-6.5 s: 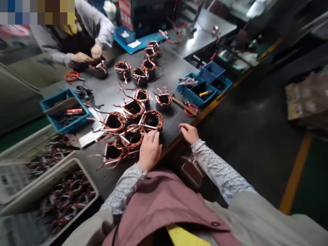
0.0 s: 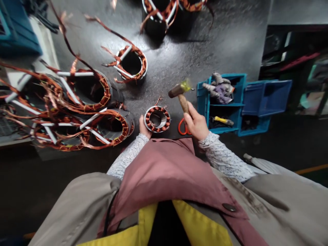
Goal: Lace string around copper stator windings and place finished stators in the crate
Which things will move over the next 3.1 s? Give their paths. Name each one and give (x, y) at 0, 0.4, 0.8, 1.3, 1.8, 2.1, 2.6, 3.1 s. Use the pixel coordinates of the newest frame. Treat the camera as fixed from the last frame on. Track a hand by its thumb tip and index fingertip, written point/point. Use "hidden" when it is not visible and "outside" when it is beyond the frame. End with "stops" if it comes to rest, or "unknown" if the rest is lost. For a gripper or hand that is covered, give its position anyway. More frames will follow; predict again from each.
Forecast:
wooden-handled mallet: (183, 101) (185, 127) (216, 135) (195, 126) (190, 119) (181, 119) stops
red-handled scissors: (183, 126) (183, 126) (183, 126) (183, 126) (183, 126) (185, 124) (183, 138) (177, 134)
copper-wound stator: (157, 120) (157, 121) (163, 109) (162, 113) (160, 112) stops
left hand: (143, 116)/(152, 114) (143, 113)/(152, 115) (169, 123)/(166, 121) (155, 126)/(156, 121) (164, 124)/(162, 122) (164, 124)/(162, 121) (159, 125)/(159, 121) (159, 125)/(160, 122)
right hand: (179, 121)/(176, 110) (183, 134)/(182, 123) (204, 136)/(202, 125) (189, 130)/(190, 119) (180, 126)/(184, 117) (184, 128)/(190, 119) (179, 137)/(177, 129) (170, 123)/(172, 129)

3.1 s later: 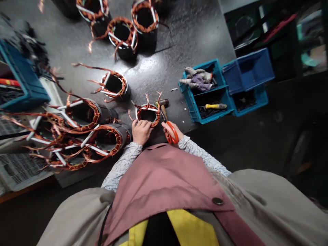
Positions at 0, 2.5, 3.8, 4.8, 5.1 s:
wooden-handled mallet: (164, 112) (169, 97) (171, 120) (161, 96) (158, 97)
red-handled scissors: (170, 131) (177, 116) stops
copper-wound stator: (148, 116) (147, 116) (144, 117) (149, 125) (148, 126)
left hand: (152, 127)/(153, 124) (135, 112)/(135, 110) (132, 114)/(131, 115) (155, 133)/(155, 131) (155, 133)/(155, 131)
right hand: (160, 122)/(164, 127) (172, 107)/(168, 99) (177, 130)/(172, 127) (169, 105)/(167, 97) (167, 106)/(164, 98)

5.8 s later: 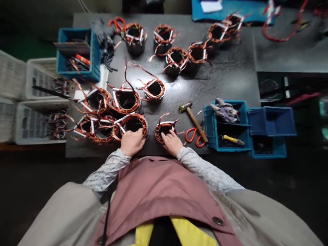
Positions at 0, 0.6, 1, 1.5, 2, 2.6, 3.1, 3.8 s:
wooden-handled mallet: (193, 119) (193, 119) (192, 113) (196, 113) (202, 104) (178, 106) (199, 107) (202, 119)
copper-wound stator: (167, 133) (169, 138) (171, 138) stops
copper-wound stator: (133, 128) (181, 105) (170, 111) (168, 111) (170, 110) (170, 112) (171, 110) (174, 106)
left hand: (144, 139)/(140, 133) (183, 107)/(180, 104) (159, 103)/(165, 104) (156, 104)/(163, 105) (158, 104)/(163, 105) (157, 105)/(161, 105) (158, 104)/(163, 105) (171, 100)/(170, 103)
right hand: (166, 142)/(164, 136) (172, 148)/(171, 147) (198, 123)/(197, 117) (202, 122)/(198, 118) (200, 113)/(197, 112) (187, 112)/(181, 110) (194, 115)/(190, 115) (202, 124)/(197, 122)

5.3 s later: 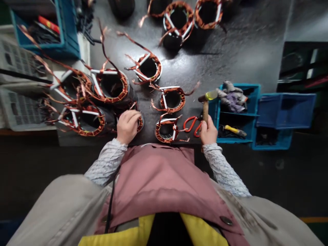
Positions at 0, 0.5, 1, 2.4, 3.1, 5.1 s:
wooden-handled mallet: (206, 111) (187, 102) (187, 102) (187, 102) (187, 102) hidden
copper-wound stator: (167, 130) (167, 129) (162, 128) (174, 124) stops
copper-wound stator: (110, 86) (110, 86) (110, 86) (180, 54) (179, 66) (179, 66)
copper-wound stator: (132, 122) (130, 122) (130, 122) (129, 120) (147, 119) (144, 119)
copper-wound stator: (72, 87) (72, 87) (72, 87) (72, 87) (72, 87) (100, 57)
copper-wound stator: (87, 120) (87, 120) (87, 120) (87, 120) (87, 120) (125, 67)
left hand: (139, 120)/(144, 116) (155, 145)/(161, 140) (163, 139)/(167, 136) (135, 125)/(141, 124) (153, 130)/(155, 123) (99, 61)/(97, 61)
right hand: (200, 121)/(202, 114) (176, 118)/(174, 109) (164, 115)/(167, 109) (172, 66)/(177, 64) (141, 96)/(137, 90) (125, 83)/(131, 80)

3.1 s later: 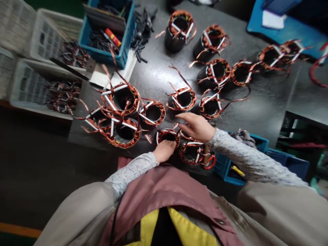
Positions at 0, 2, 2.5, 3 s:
copper-wound stator: (125, 99) (143, 72) (144, 70) hidden
copper-wound stator: (125, 131) (164, 89) (167, 94) (167, 96)
left hand: (172, 153)/(175, 147) (145, 79)/(142, 77) (144, 78)/(143, 75) unknown
right hand: (180, 124)/(175, 117) (158, 103)/(163, 101) (159, 104)/(166, 106) (157, 117)/(161, 102)

